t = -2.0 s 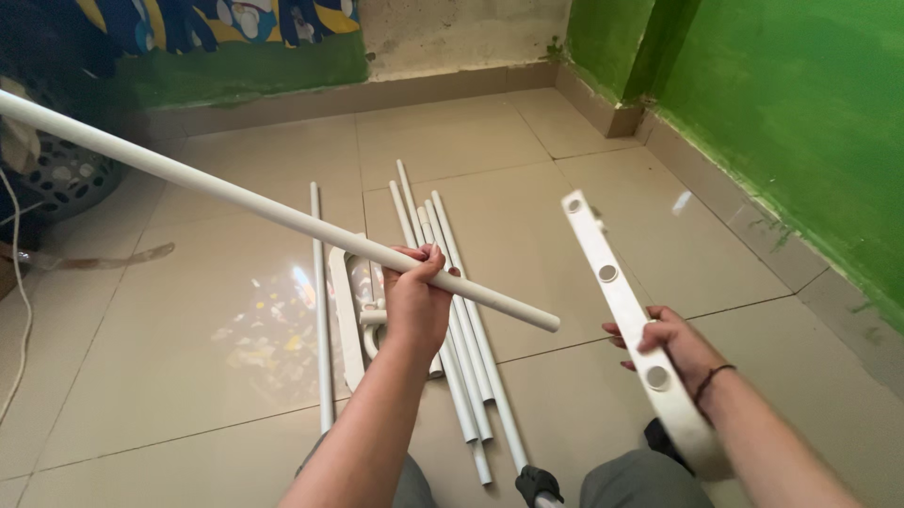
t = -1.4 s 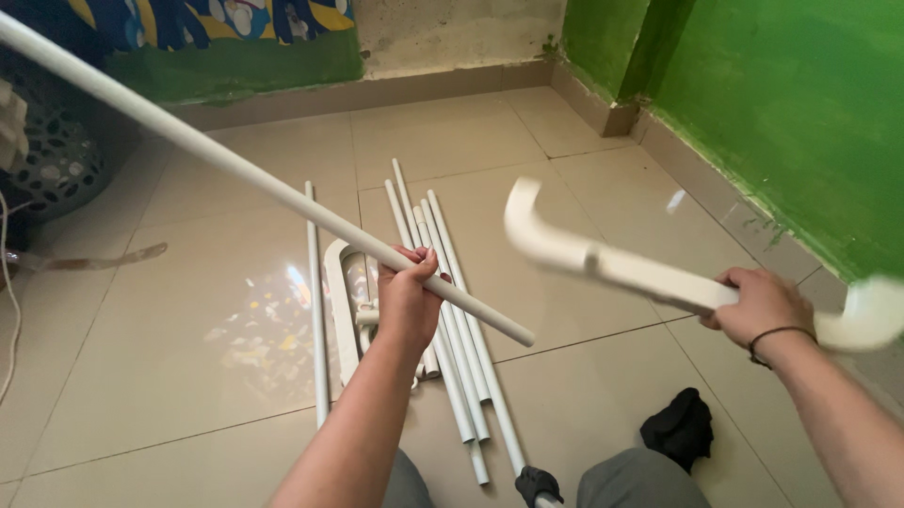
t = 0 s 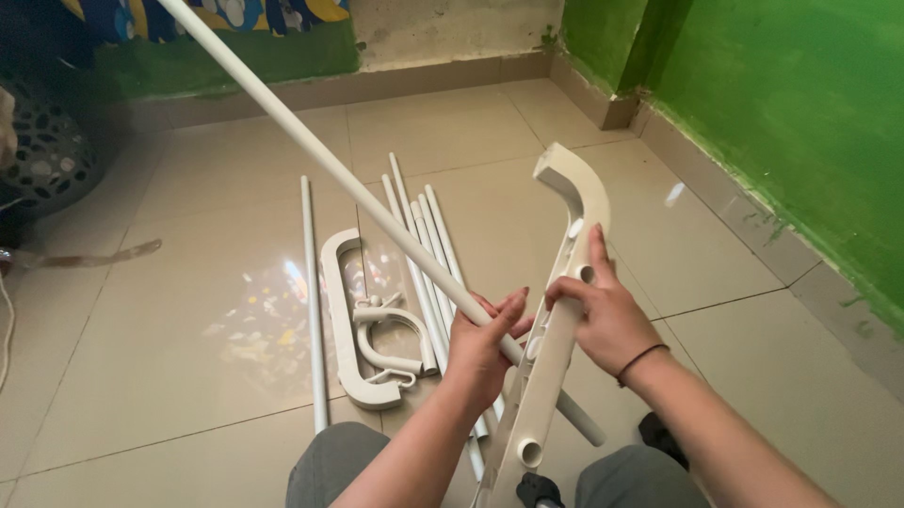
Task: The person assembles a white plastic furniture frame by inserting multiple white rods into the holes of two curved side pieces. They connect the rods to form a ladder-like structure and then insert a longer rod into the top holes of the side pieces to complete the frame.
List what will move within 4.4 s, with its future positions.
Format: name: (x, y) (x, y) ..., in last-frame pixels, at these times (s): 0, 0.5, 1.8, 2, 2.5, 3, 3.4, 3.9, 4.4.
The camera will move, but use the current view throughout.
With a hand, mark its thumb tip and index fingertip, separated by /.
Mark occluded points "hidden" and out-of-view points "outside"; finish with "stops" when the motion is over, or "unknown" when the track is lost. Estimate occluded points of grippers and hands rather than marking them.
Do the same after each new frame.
long white rod: (379, 212) (389, 229) (246, 231) (259, 233) (277, 238) (280, 237) (279, 237) stops
curved white side piece with holes: (551, 346) (532, 323) (634, 304) (625, 298) (612, 294) (604, 295) (593, 296) stops
left hand: (517, 303)/(490, 306) (520, 303)/(493, 308) (353, 227)/(361, 248) (366, 230)/(378, 248) (390, 238)/(404, 259) (391, 234)/(403, 255) (391, 229)/(404, 250) (386, 226)/(398, 250) (385, 224)/(398, 246)
right hand: (576, 316)/(551, 301) (546, 309)/(569, 284) (633, 266)/(610, 278) (630, 271)/(598, 275) (615, 266)/(583, 267) (610, 267)/(578, 268) (594, 268)/(559, 269) stops

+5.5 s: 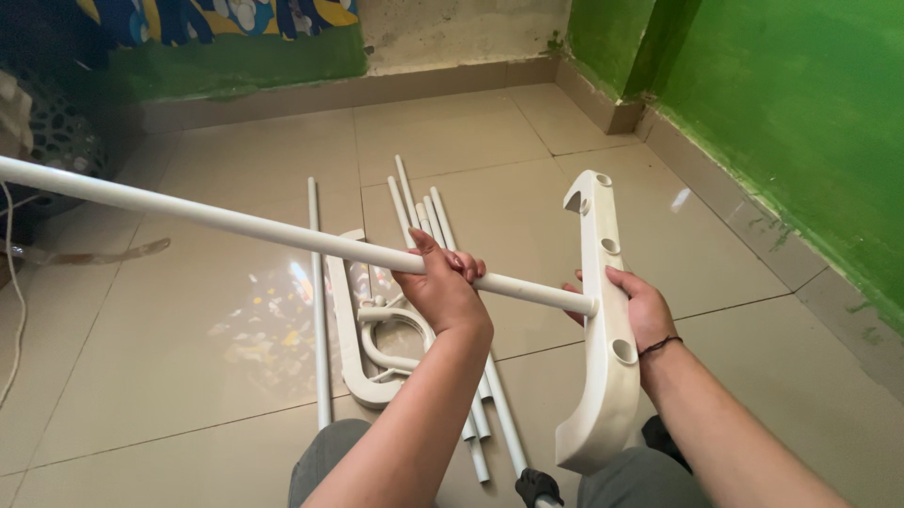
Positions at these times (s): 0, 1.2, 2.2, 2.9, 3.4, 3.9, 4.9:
long white rod: (290, 234) (302, 258) (300, 301) (399, 322) (429, 287) (373, 304) (396, 287)
curved white side piece with holes: (607, 299) (616, 336) (633, 300) (648, 322) (678, 316) (666, 299) (662, 282)
left hand: (414, 229)/(418, 251) (385, 274)/(399, 280) (366, 287)/(380, 300) (419, 307)/(384, 288) (590, 335)/(579, 307) (593, 308)/(568, 324) (581, 320)/(561, 310)
right hand: (613, 271)/(581, 275) (615, 304)/(602, 326) (621, 270)/(618, 260) (640, 296)/(645, 281) (674, 284)/(671, 278) (657, 270)/(661, 254) (659, 266)/(671, 236)

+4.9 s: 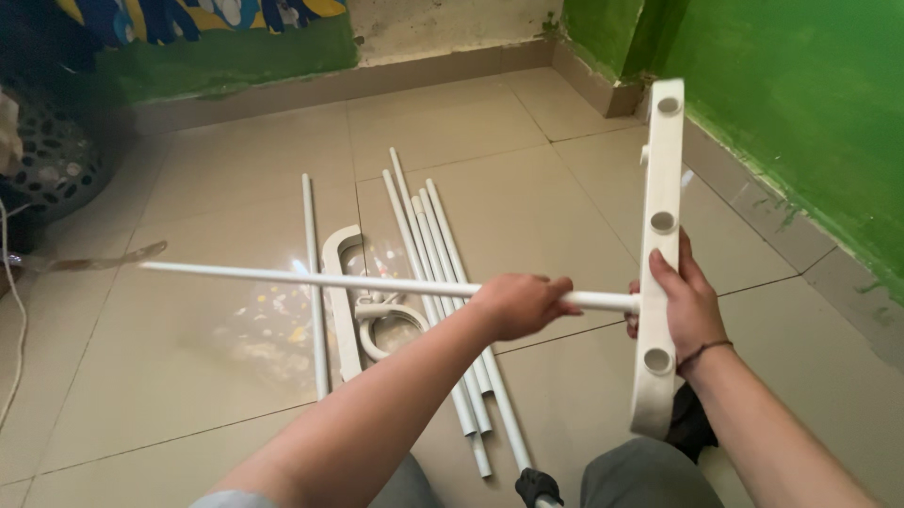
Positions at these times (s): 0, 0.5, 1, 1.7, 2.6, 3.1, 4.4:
long white rod: (388, 285) (374, 224) (330, 204) (342, 227) (346, 343) (348, 347) (313, 358)
curved white side piece with holes: (658, 268) (649, 243) (617, 286) (640, 296) (636, 308) (629, 313) (605, 312)
left hand: (577, 310)/(557, 300) (539, 264)/(555, 251) (525, 274)/(542, 266) (479, 266)/(503, 251) (368, 343)/(358, 344) (372, 348)/(362, 349) (390, 355)/(379, 360)
right hand: (654, 253)/(667, 220) (649, 226)/(654, 205) (622, 286)/(607, 296) (651, 307)/(638, 311) (669, 347)/(655, 311) (659, 349)/(653, 315) (620, 374)/(625, 348)

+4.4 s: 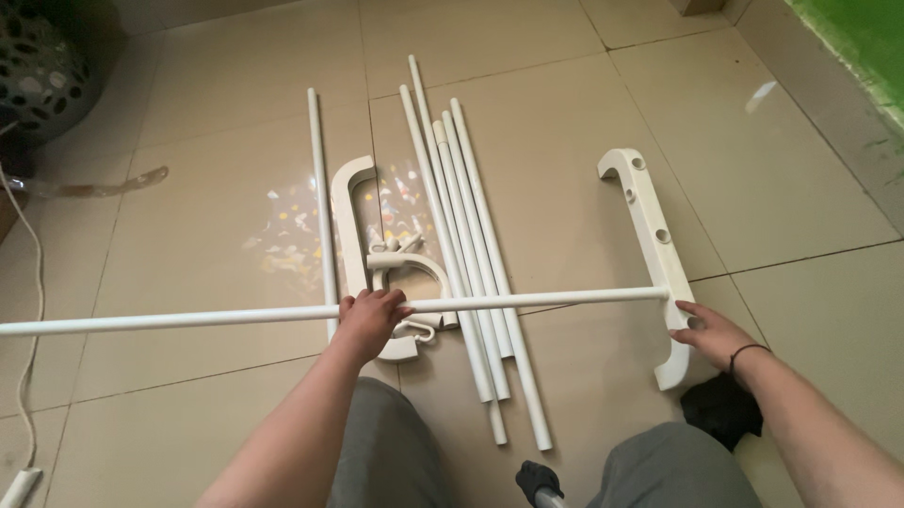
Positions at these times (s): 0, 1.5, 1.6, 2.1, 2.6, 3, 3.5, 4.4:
long white rod: (325, 312) (418, 295) (421, 291) (428, 295) (504, 279) (548, 275) (550, 273) (552, 284)
curved white side piece with holes: (661, 261) (741, 231) (742, 229) (726, 239) (762, 215) (756, 172) (842, 209) (843, 217)
left hand: (409, 309)/(398, 313) (469, 299)/(485, 289) (445, 292)/(462, 274) (278, 315)/(265, 293) (349, 303)/(337, 300) (405, 294)/(390, 280) (385, 299)/(389, 282) (383, 311)/(395, 297)
right hand: (672, 334)/(679, 303) (534, 309)/(538, 269) (536, 306)/(542, 270) (543, 302)/(549, 273) (585, 282)/(598, 255) (621, 279)/(640, 257) (582, 310)/(589, 286) (564, 332)/(563, 313)

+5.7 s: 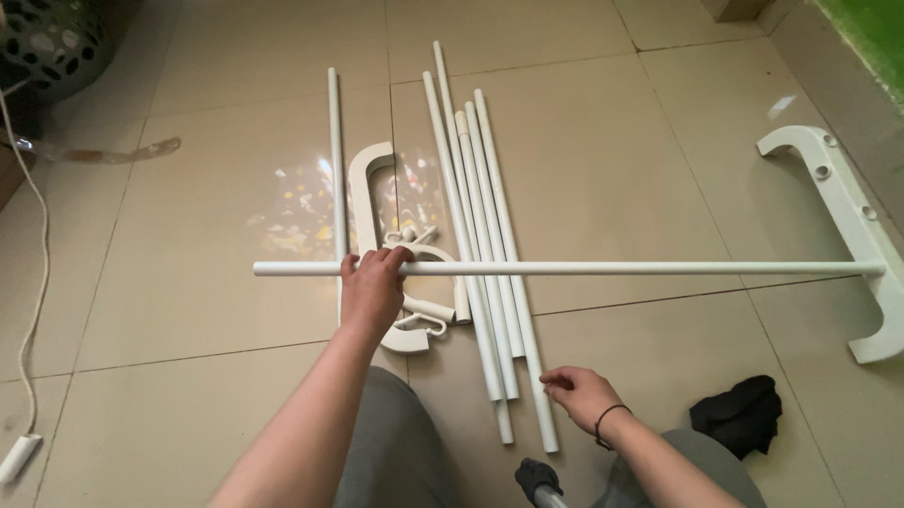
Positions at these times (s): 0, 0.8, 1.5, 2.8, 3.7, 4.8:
long white rod: (565, 268) (563, 265) (572, 279) (575, 293) (571, 295) (573, 301)
curved white side piece with holes: (862, 233) (869, 244) (824, 192) (740, 134) (744, 142) hidden
white rod: (514, 270) (514, 270) (514, 270) (527, 265) (535, 248) (525, 252)
left hand: (398, 278)/(408, 260) (396, 271)/(422, 254) (419, 300)/(416, 287) (419, 321)/(416, 305) stops
right hand: (549, 390)/(545, 381) (557, 272)/(555, 246) (550, 305)/(541, 276) (549, 404)/(550, 386) (567, 367)/(583, 347) (502, 427)/(498, 411)

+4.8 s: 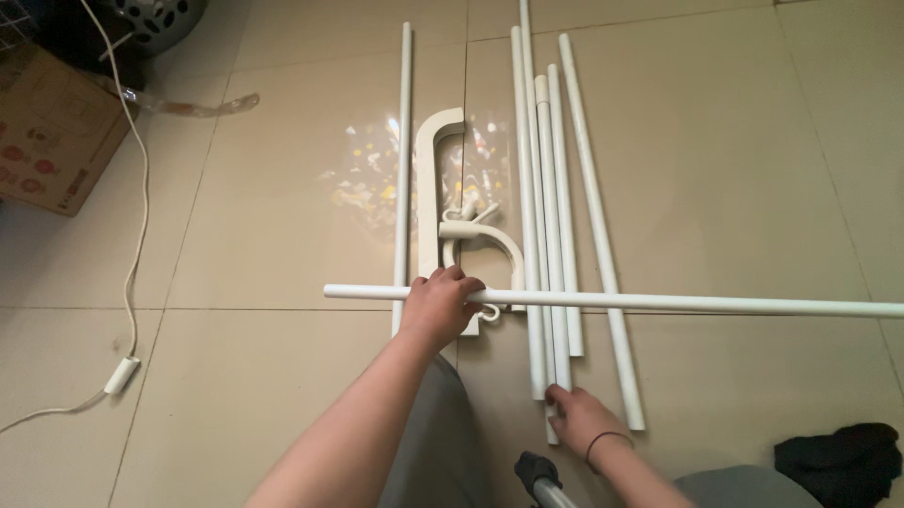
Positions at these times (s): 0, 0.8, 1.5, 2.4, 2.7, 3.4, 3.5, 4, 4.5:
long white rod: (657, 303) (656, 303) (660, 293) (792, 270) (696, 284) (646, 307) stops
long white rod: (538, 214) (555, 210) (589, 168) (640, 106) (599, 130) (567, 170) (566, 169) (568, 172) (561, 171)
left hand: (477, 309)/(478, 291) (476, 309)/(475, 293) (484, 281)/(504, 260) (621, 221)/(677, 179) (590, 238)/(571, 233) (600, 272)/(581, 294) (598, 279)/(582, 301) (594, 277)/(586, 309) (608, 285)/(601, 307)
right hand: (554, 419)/(551, 402) (567, 416)/(566, 400) (635, 325)/(636, 308) (727, 242)/(728, 202) (655, 290)/(659, 256) (590, 332)/(594, 307) (590, 332)/(594, 309) (596, 323)/(590, 304) (602, 332)/(610, 295)

